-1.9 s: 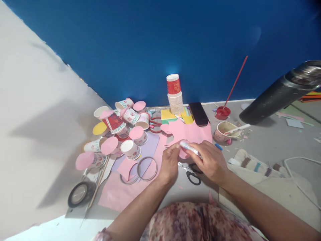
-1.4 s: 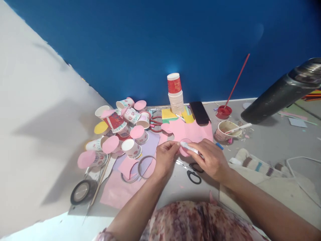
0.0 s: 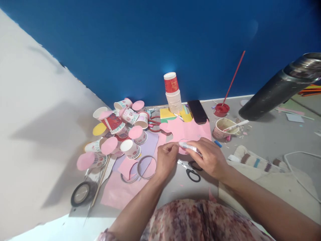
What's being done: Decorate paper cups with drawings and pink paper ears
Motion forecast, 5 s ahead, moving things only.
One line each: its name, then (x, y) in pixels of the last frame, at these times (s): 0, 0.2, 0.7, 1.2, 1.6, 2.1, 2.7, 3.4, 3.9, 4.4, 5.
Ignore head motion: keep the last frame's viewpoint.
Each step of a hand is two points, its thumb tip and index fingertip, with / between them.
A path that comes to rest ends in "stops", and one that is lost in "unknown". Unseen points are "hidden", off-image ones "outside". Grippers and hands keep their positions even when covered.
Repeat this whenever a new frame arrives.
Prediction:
white glue tube: (188, 146) (190, 144) (188, 146) (188, 146) (185, 146) (188, 145) (188, 145) (188, 146) (192, 143) (204, 136) (202, 139)
pink paper circle: (183, 147) (184, 146) (183, 148) (182, 149) (181, 150) (183, 147) (184, 147) (184, 148) (185, 150) (179, 153) (180, 152)
left hand: (178, 146)/(180, 155) (179, 144)/(181, 156) (178, 144)/(182, 154) (179, 143)/(185, 150) (178, 144)/(181, 143) (177, 142)/(180, 143) (179, 143)/(183, 146) (180, 145)/(182, 145) (179, 144)/(180, 145) (181, 144)/(178, 143) (166, 145)/(167, 142)
right hand: (187, 149)/(185, 145) (188, 147)/(186, 143) (187, 148)/(185, 144) (186, 149)/(185, 145) (187, 151)/(181, 146) (188, 149)/(185, 144) (188, 148)/(185, 144) (188, 149)/(185, 146) (191, 142)/(191, 142) (201, 131)/(210, 138) (197, 133)/(207, 141)

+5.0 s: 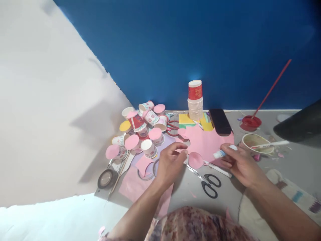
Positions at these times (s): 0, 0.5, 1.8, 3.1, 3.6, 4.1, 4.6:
white glue tube: (224, 151) hidden (220, 156) (223, 157) (222, 161) (222, 162) (225, 159)
white printed paper cup: (149, 149) (144, 149) (189, 163) (195, 167) (192, 165) (201, 174) (201, 173)
left hand: (185, 151)/(185, 148) (150, 150)/(137, 145) (197, 170)/(192, 156) (202, 179)/(203, 160) (200, 175)/(198, 158) (204, 188)/(210, 169) (208, 187)/(208, 167)

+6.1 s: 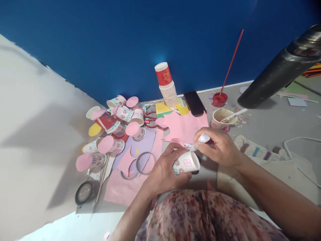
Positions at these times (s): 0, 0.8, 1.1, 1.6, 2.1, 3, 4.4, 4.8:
white glue tube: (201, 140) (199, 148) (197, 146) (203, 132) (180, 136) (195, 122) (185, 135) (183, 137)
white printed paper cup: (186, 163) (176, 154) (184, 160) (156, 145) (155, 150) (174, 143) (171, 149) (171, 149)
pink paper circle: (177, 142) (177, 142) (177, 142) (177, 142) (174, 147) (181, 126) (167, 142) (168, 141)
left hand: (188, 175)/(192, 156) (184, 161)/(182, 147) (188, 170)/(189, 155) (162, 148)/(158, 140) (162, 155)/(152, 144) (180, 150)/(172, 133) (164, 141)/(162, 148) (165, 142)/(163, 149)
right hand: (196, 141)/(198, 145) (192, 148)/(193, 148) (190, 146)/(191, 148) (197, 134)/(197, 138) (182, 139)/(183, 143) (188, 121)/(190, 125) (173, 140)/(174, 132) (173, 145)/(172, 135)

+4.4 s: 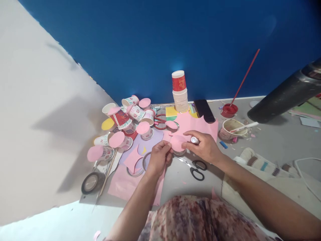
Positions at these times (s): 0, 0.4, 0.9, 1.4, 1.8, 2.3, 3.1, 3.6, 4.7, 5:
left hand: (174, 142)/(170, 150) (174, 143)/(171, 150) (176, 144)/(172, 152) (177, 146)/(175, 136) (180, 149)/(178, 137) (175, 142)/(172, 144) (179, 138)/(173, 145) (178, 139)/(172, 145) (179, 149)/(176, 139) (179, 148)/(177, 138)

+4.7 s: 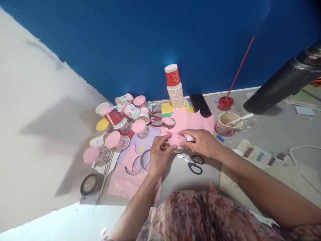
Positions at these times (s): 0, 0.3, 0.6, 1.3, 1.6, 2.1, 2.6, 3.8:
white glue tube: (190, 138) (190, 138) (190, 139) (192, 136) (191, 140) (191, 139) (193, 135) (198, 125)
white printed paper cup: (178, 149) (178, 149) (178, 150) (178, 149) (178, 149) (177, 149) (177, 149) (128, 149)
pink paper circle: (176, 140) (176, 140) (177, 140) (177, 140) (177, 140) (176, 140) (177, 140) (125, 143)
left hand: (176, 145)/(173, 135) (176, 145)/(173, 134) (176, 144)/(174, 134) (176, 144)/(173, 132) (175, 147)/(175, 136) (171, 144)/(172, 136) (171, 136)/(168, 143) (134, 147)/(114, 139)
right hand: (182, 142)/(177, 135) (182, 143)/(178, 135) (182, 142)/(178, 135) (182, 140)/(179, 134) (183, 142)/(181, 139) (183, 141)/(180, 137) (183, 138)/(182, 132) (190, 126)/(188, 127)

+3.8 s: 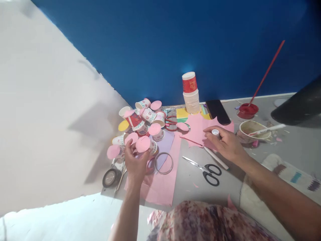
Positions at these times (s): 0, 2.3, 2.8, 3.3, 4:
white glue tube: (215, 133) (213, 130) (215, 124) (221, 132) (219, 136)
white printed paper cup: (145, 150) (117, 123) stops
pink paper circle: (143, 144) (111, 119) stops
pink paper circle: (183, 127) (183, 127) (183, 127) (181, 134) (171, 143)
left hand: (150, 148)/(133, 139) (134, 145)/(133, 143) (176, 142)/(182, 139) (179, 135)/(177, 138) (167, 139)/(167, 144)
right hand: (207, 133)/(204, 134) (211, 126)/(211, 128) (215, 119)/(212, 123) (222, 126)/(217, 131) (217, 130)/(216, 135)

